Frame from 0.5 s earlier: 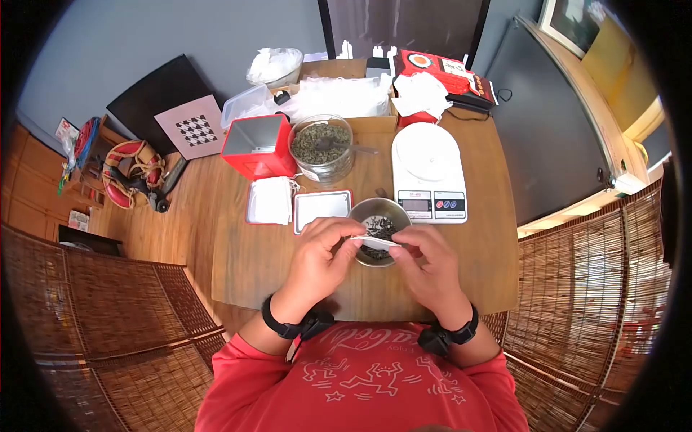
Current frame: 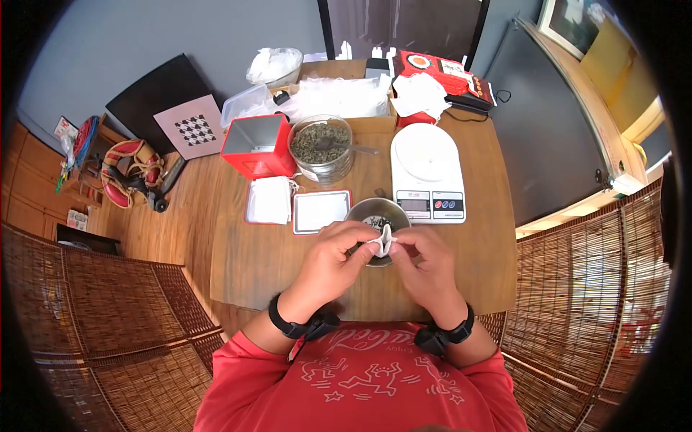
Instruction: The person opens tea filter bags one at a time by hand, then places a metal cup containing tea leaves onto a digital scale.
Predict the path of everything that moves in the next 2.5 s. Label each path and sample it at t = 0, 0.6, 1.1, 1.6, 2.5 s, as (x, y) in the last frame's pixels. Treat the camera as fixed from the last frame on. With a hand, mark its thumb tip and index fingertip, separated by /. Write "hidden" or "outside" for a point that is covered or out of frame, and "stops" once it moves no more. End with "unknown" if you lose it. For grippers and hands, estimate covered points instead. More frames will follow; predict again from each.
white tea filter bag: (383, 241) (380, 232) (381, 236) (263, 198) (264, 200)
metal cup with wire handle and tea leaves: (377, 229) (377, 229) (377, 229) (377, 229) (355, 175)
left hand: (373, 246)/(376, 236) (365, 237)/(368, 228) (361, 236)/(364, 236) (256, 196)/(248, 187) (332, 282)/(336, 275)
right hand: (394, 246)/(398, 240) (397, 242)/(397, 236) (396, 241)/(396, 237) (430, 247)/(433, 235) (415, 220)/(412, 220)

